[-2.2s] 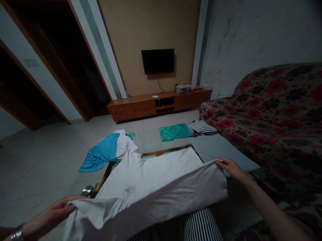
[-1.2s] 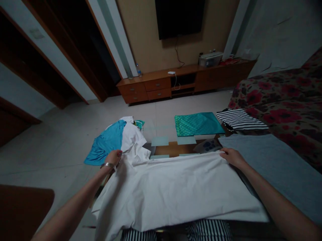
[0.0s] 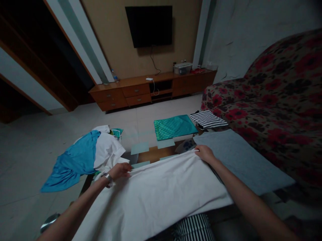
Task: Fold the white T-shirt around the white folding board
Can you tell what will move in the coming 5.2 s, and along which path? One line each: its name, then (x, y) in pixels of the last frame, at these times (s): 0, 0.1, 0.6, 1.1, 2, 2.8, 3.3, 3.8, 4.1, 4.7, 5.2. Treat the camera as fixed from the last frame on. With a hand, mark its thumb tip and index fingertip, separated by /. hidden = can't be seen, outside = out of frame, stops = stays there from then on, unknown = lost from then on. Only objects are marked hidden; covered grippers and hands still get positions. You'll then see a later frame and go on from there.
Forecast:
white T-shirt: (153, 194) (155, 194) (154, 194) (127, 208) hidden (149, 214) (150, 183) (151, 185) (151, 183) (143, 186) (152, 202)
left hand: (129, 174)/(129, 173) (130, 175)/(131, 174) (128, 175)/(129, 174) (101, 188)/(104, 187) unknown
right hand: (197, 152)/(195, 151) (197, 152)/(195, 150) (195, 151)/(194, 149) (214, 155)/(208, 153) outside (197, 165)/(193, 165) (192, 145)/(189, 144) (183, 152)/(183, 145) (172, 164)/(173, 154) (179, 189)/(177, 178) (194, 212)/(189, 203)

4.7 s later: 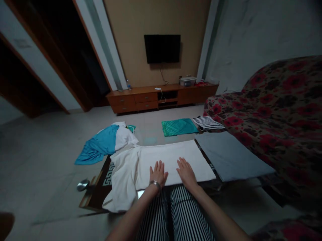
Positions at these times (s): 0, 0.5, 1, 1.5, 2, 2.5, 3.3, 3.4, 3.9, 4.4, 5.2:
white T-shirt: (153, 164) (161, 172) (155, 175) (141, 183) (138, 187) (134, 184) (133, 190) (134, 189) (139, 189) (142, 189) (135, 192)
left hand: (164, 171)/(162, 163) (128, 211)/(133, 192) (105, 228)/(113, 211) (106, 230)/(113, 211) (107, 230)/(112, 212) (89, 225)/(93, 221) (97, 232)/(105, 226) (101, 235)/(110, 231) outside/(122, 240) (127, 231)/(123, 229) (81, 225)/(84, 225)
right hand: (182, 168)/(180, 161) (193, 185)/(189, 180) (179, 177)/(177, 180) (111, 168)/(113, 168) (109, 165)/(110, 165) (117, 148)/(120, 145) (110, 183)/(108, 185) (114, 180)/(113, 184) (102, 188)/(103, 190) (112, 191)/(110, 190) (103, 168)/(105, 168)

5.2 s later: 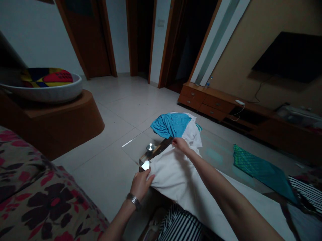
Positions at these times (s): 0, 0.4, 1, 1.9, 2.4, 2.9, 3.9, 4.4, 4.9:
white T-shirt: (199, 194) (200, 193) (199, 190) (202, 191) (204, 193) (199, 189) (192, 180) (194, 184) (207, 188)
left hand: (153, 176)/(152, 177) (156, 163)/(157, 159) (157, 163)/(155, 160) (159, 152)/(161, 151) (171, 160)/(172, 150) (167, 160)/(170, 149) unknown
right hand: (174, 143)/(173, 143) (174, 149)/(172, 148) (170, 149)/(170, 148) (189, 134)/(188, 134) (186, 157)/(188, 159) (183, 143)/(183, 142) (190, 129)/(189, 130) (197, 147)/(197, 147) (167, 178)/(168, 164)

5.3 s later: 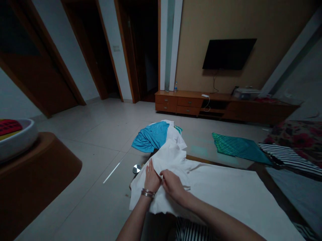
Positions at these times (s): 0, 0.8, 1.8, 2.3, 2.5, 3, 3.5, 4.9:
white T-shirt: (199, 189) (189, 189) (193, 192) (197, 189) (203, 188) (204, 185) (204, 189) (216, 194)
left hand: (158, 174)/(156, 165) (161, 172)/(157, 163) (161, 170)/(159, 162) (163, 156)/(162, 152) (168, 142)/(166, 139) (167, 142)/(167, 141) (166, 136)/(164, 136) (147, 175)/(141, 175)
right hand: (166, 180)/(161, 176) (170, 139)/(167, 138) (185, 151)/(187, 152) (188, 152)/(187, 152) (186, 150)/(187, 149) (186, 151)/(184, 148) (186, 144)/(186, 143) (265, 208)/(261, 196)

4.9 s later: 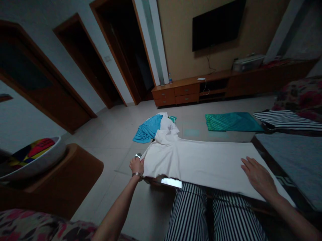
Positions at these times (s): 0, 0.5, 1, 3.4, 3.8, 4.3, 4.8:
white T-shirt: (199, 164) (194, 165) (193, 165) (188, 168) (189, 169) (192, 166) (191, 166)
left hand: (142, 159)/(139, 160) (143, 158)/(142, 154) (148, 159)/(147, 153) (170, 163)/(169, 157) (169, 164)/(169, 158) unknown
right hand: (244, 168)/(242, 160) (242, 167)/(241, 160) (247, 169)/(245, 161) (183, 146)/(183, 146) (176, 142)/(179, 146) (175, 139)/(177, 142) (181, 138)/(180, 139)

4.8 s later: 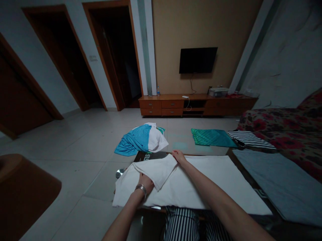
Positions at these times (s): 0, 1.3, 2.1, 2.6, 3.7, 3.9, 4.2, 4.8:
white T-shirt: (184, 183) (186, 183) (191, 181) stops
left hand: (154, 179)/(155, 175) (172, 157)/(175, 156) (180, 165)/(180, 165) (167, 148)/(165, 146) (177, 166)/(179, 159) (173, 167)/(177, 160) (140, 166)/(143, 159) (134, 164)/(136, 163)
right hand: (173, 152)/(172, 153) (192, 162)/(189, 159) (192, 163)/(189, 161) (179, 161)/(176, 161) (176, 153)/(172, 152) (176, 151)/(174, 154) (171, 157)/(168, 156) (170, 158)/(169, 154)

